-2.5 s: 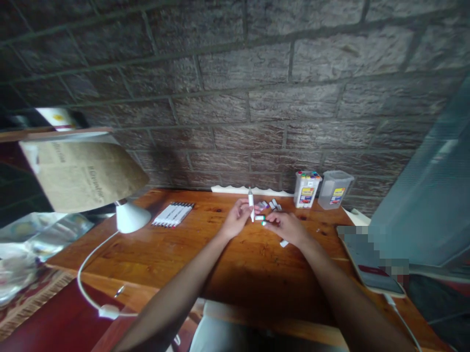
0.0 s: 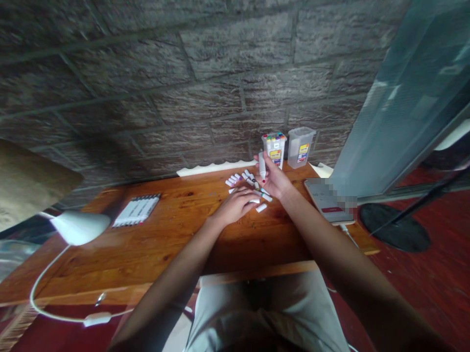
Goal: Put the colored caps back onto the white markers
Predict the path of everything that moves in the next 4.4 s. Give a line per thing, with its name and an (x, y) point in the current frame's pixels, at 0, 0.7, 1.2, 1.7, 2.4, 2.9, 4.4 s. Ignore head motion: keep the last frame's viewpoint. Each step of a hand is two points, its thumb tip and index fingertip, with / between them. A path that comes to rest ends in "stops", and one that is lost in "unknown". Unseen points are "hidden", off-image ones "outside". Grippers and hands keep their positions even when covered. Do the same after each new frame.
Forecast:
white marker with pink tip: (262, 166) (269, 171) (260, 165) (260, 170) (256, 168) (250, 174) (271, 160)
white cap with magenta end: (254, 200) (246, 188) (242, 188) (235, 182) stops
left hand: (258, 204)/(264, 202) (250, 191)/(252, 186) (250, 191)/(246, 189) (245, 186)/(243, 182) stops
right hand: (262, 151)/(255, 157) (270, 146)/(269, 167) (255, 157)/(255, 163) (244, 170)/(244, 168) (242, 171)/(242, 169) (236, 181)/(237, 180) (257, 160)/(260, 166)

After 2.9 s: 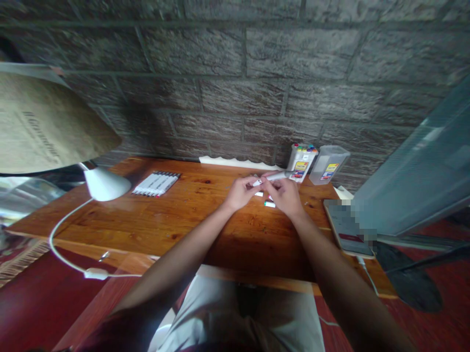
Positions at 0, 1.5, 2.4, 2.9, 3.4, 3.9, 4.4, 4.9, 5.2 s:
white marker with pink tip: (277, 177) (300, 169) (273, 191) (276, 193) (279, 185) (293, 169) (281, 173) (267, 168) (244, 154)
white cap with pink end: hidden hidden hidden (246, 180) (259, 179) (262, 178) (264, 181) (261, 182) (246, 169)
left hand: (266, 185)/(264, 187) (267, 187)/(265, 185) (258, 194)/(256, 191) (247, 173)/(245, 173) (262, 182)/(261, 180) (259, 179)/(260, 177) (265, 189)/(265, 184) (265, 188)/(264, 184) (252, 175)/(248, 172)
right hand: (262, 180)/(261, 180) (287, 166)/(286, 172) (269, 195)/(269, 189) (268, 198)/(272, 191) (266, 190)/(272, 180) (278, 169)/(276, 172) (270, 179)/(269, 177) (264, 181)/(265, 179) (266, 178)/(265, 175)

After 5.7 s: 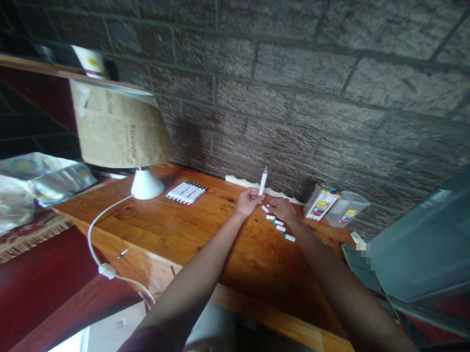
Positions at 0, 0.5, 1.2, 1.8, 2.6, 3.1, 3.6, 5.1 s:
white marker with pink tip: (263, 182) (280, 194) (289, 206) (287, 203) (289, 211) (298, 227) (291, 228) (320, 218)
white cap with pink end: (261, 194) (272, 203) (276, 212) (271, 206) (273, 210) (282, 226) (278, 224) hidden
white cap with pink end: hidden (309, 196) (316, 196) (306, 200) (305, 213) (313, 229) (305, 232) (330, 213)
left hand: (267, 197)/(260, 194) (280, 211)/(275, 208) (281, 216)/(280, 213) (279, 208)/(277, 207) (284, 215)/(281, 215) (295, 232)/(285, 236) (291, 230)/(284, 228) (271, 191)/(278, 201)
right hand: (268, 207)/(266, 207) (309, 198)/(309, 193) (323, 196)/(322, 193) (312, 199)/(310, 198) (310, 203)/(313, 218) (327, 196)/(319, 215) (309, 202)/(304, 219) (338, 204)/(321, 224)

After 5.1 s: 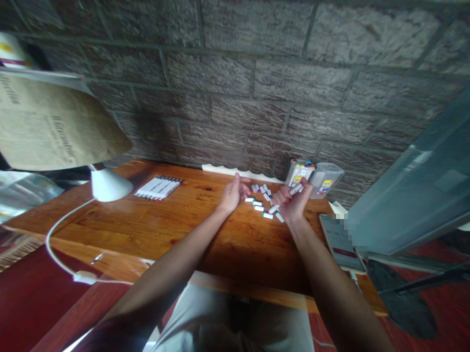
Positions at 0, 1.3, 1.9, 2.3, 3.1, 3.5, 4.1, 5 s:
white marker with pink tip: (291, 194) (254, 182) (289, 171) (314, 150) (300, 164) hidden hidden hidden
white marker with dark red tip: hidden hidden hidden hidden hidden hidden (161, 190) (224, 187)
white cap with pink end: hidden (238, 176) (277, 186) (304, 162) hidden hidden hidden hidden
white cap with pink end: (300, 187) (269, 187) (300, 156) (325, 137) (305, 157) hidden hidden hidden
left hand: (240, 174)/(251, 183) (241, 172)/(242, 186) (246, 177)/(250, 179) (248, 177)/(253, 182) (246, 175)/(251, 181) (235, 188)/(233, 192) (186, 190)/(187, 188) (224, 186)/(226, 180)
right hand: (306, 176)/(292, 199) (271, 184)/(269, 191) (280, 176)/(284, 172) (311, 149)/(314, 150) (306, 158)/(303, 160) (262, 197)/(263, 204) (267, 195)/(264, 202) (245, 192)/(244, 188)

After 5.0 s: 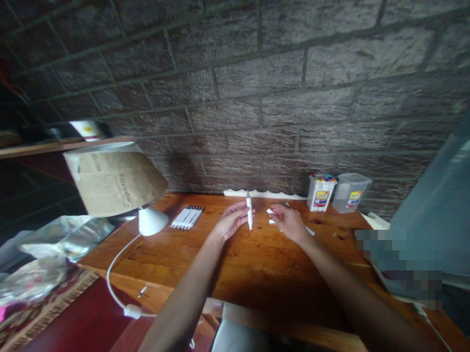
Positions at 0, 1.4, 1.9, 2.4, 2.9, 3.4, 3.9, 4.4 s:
white marker with dark red tip: (250, 211) (266, 222) (292, 215) (294, 209) (290, 209) (287, 212) (285, 215) (292, 208)
white cap with magenta end: (270, 211) (270, 209) (259, 209) (262, 214) (262, 215) stops
left hand: (249, 209)/(250, 203) (266, 224)/(268, 216) (262, 217)/(259, 206) (266, 219)/(265, 213) (268, 222)/(266, 216) stops
right hand: (269, 213)/(268, 208) (270, 212)/(268, 211) (288, 197)/(282, 206) (277, 206)/(277, 205) (276, 207)/(275, 206) (274, 211)/(275, 212) (271, 215)/(271, 215) (281, 206)/(280, 207)

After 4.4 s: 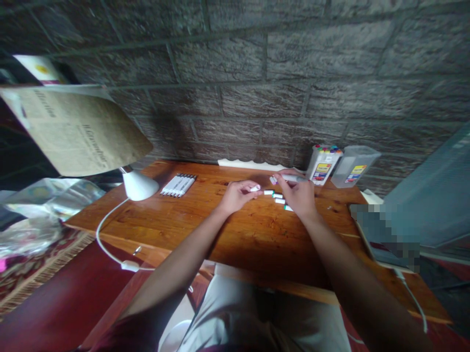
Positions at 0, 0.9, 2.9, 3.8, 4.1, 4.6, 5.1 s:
white marker with dark red tip: (289, 178) (290, 181) (321, 167) (299, 172) (302, 173) (302, 172) (298, 174)
white cap with dark red end: hidden hidden (276, 179) (255, 169) (255, 169) (272, 182) (272, 188)
left hand: (262, 194)/(260, 189) (258, 184)/(259, 190) (274, 182)/(276, 186) (250, 170)/(252, 164) (255, 174)/(252, 169) (271, 185)/(274, 184) (277, 195)/(274, 191)
right hand: (278, 176)/(276, 177) (277, 176)/(275, 177) (315, 160)/(309, 175) (293, 165)/(288, 181) (295, 165)/(290, 180) (299, 165)/(291, 177) (291, 168)/(287, 174)

